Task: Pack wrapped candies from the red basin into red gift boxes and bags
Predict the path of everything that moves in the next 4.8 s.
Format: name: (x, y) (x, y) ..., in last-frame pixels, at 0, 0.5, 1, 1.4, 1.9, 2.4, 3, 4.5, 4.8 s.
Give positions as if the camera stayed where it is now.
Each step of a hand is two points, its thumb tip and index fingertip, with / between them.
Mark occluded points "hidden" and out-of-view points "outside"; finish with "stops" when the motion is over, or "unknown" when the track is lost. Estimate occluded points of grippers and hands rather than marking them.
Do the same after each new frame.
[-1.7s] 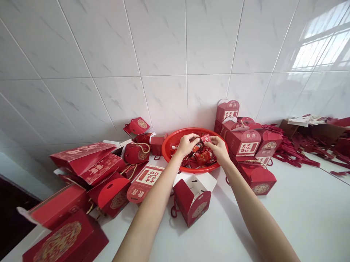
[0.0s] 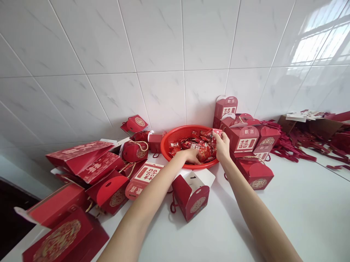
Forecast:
left hand: (198, 167)/(200, 165) (199, 166)/(197, 164) (201, 162)/(199, 161) (196, 167)/(196, 164) (198, 162)/(198, 158) (199, 137)/(199, 146) (193, 149)/(196, 146) unknown

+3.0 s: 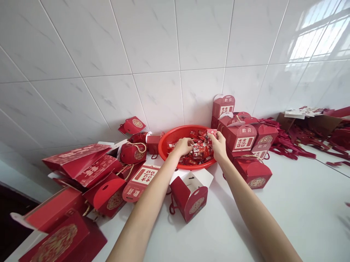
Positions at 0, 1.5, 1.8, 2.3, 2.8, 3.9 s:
handful of red wrapped candies: (212, 133) (211, 134) (210, 134) (208, 136) (204, 137) (205, 138)
right hand: (208, 133)/(209, 135) (208, 133)/(209, 136) (207, 134)/(207, 135) (203, 137)/(203, 136) (199, 139)/(201, 137) (203, 137)/(205, 136)

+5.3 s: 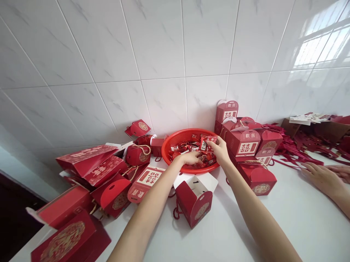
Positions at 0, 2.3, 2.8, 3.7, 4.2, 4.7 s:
handful of red wrapped candies: (208, 142) (210, 141) (209, 142) (201, 158) (200, 161) (198, 160)
left hand: (205, 167)/(207, 162) (185, 171)/(187, 166) unknown
right hand: (207, 140)/(209, 139) (208, 141)/(208, 140) (207, 142)/(207, 142) (203, 162)/(198, 156) (203, 164)/(198, 162) (203, 164)/(197, 161)

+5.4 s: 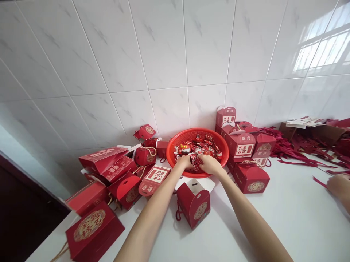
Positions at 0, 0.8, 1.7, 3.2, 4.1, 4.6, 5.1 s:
red gift box with round gold emblem: (194, 203) (194, 203) (194, 203) (194, 203) (199, 200) stops
handful of red wrapped candies: (197, 161) (199, 160) (205, 154) (209, 147) (203, 162) (198, 180) (196, 188)
left hand: (192, 172)/(192, 164) (191, 170)/(192, 167) (196, 160)/(197, 158) (194, 147)/(194, 140) (196, 185)/(187, 191) (191, 205)/(195, 189) (188, 203)/(196, 183)
right hand: (202, 164)/(197, 161) (203, 162)/(197, 159) (204, 153)/(203, 152) (206, 144)/(205, 142) (202, 165)/(195, 161) (200, 177)/(194, 178) (202, 180)/(191, 184)

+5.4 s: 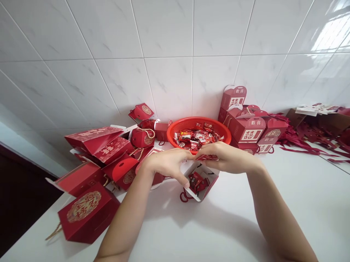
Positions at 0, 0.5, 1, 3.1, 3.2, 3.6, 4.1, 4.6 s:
red gift box with round gold emblem: (201, 181) (198, 180) (196, 179) (192, 179) (191, 179) (192, 180) (191, 182) (191, 184)
handful of red wrapped candies: (199, 175) (199, 178) (193, 181) hidden hidden hidden hidden hidden
left hand: (190, 188)/(198, 166) (189, 188)/(194, 167) (187, 187)/(196, 159) (185, 176)/(191, 164) (185, 177)/(189, 169) (187, 179)/(190, 164) (191, 186)/(194, 173) (185, 176)/(184, 178)
right hand: (205, 162)/(196, 167) (198, 168)/(193, 168) (208, 161)/(202, 158) unknown

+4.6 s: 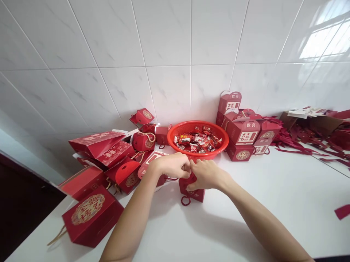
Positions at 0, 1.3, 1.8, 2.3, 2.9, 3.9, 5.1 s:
red gift box with round gold emblem: (192, 185) (265, 159) (268, 158) stops
pinkish-red gift box with double happiness panel: (151, 164) (157, 171) (165, 167) (194, 190) (189, 183) (195, 186) (200, 187)
left hand: (186, 178)/(185, 180) (166, 158)/(165, 148) (165, 174)/(174, 157) (183, 175)/(190, 168) (190, 165)/(204, 164) (194, 179)/(188, 183) unknown
right hand: (188, 191)/(191, 173) (263, 143)/(278, 146) (216, 163)/(214, 157) (203, 181)/(200, 172) (215, 175)/(205, 164) (217, 180)/(215, 181) (215, 168)/(215, 175)

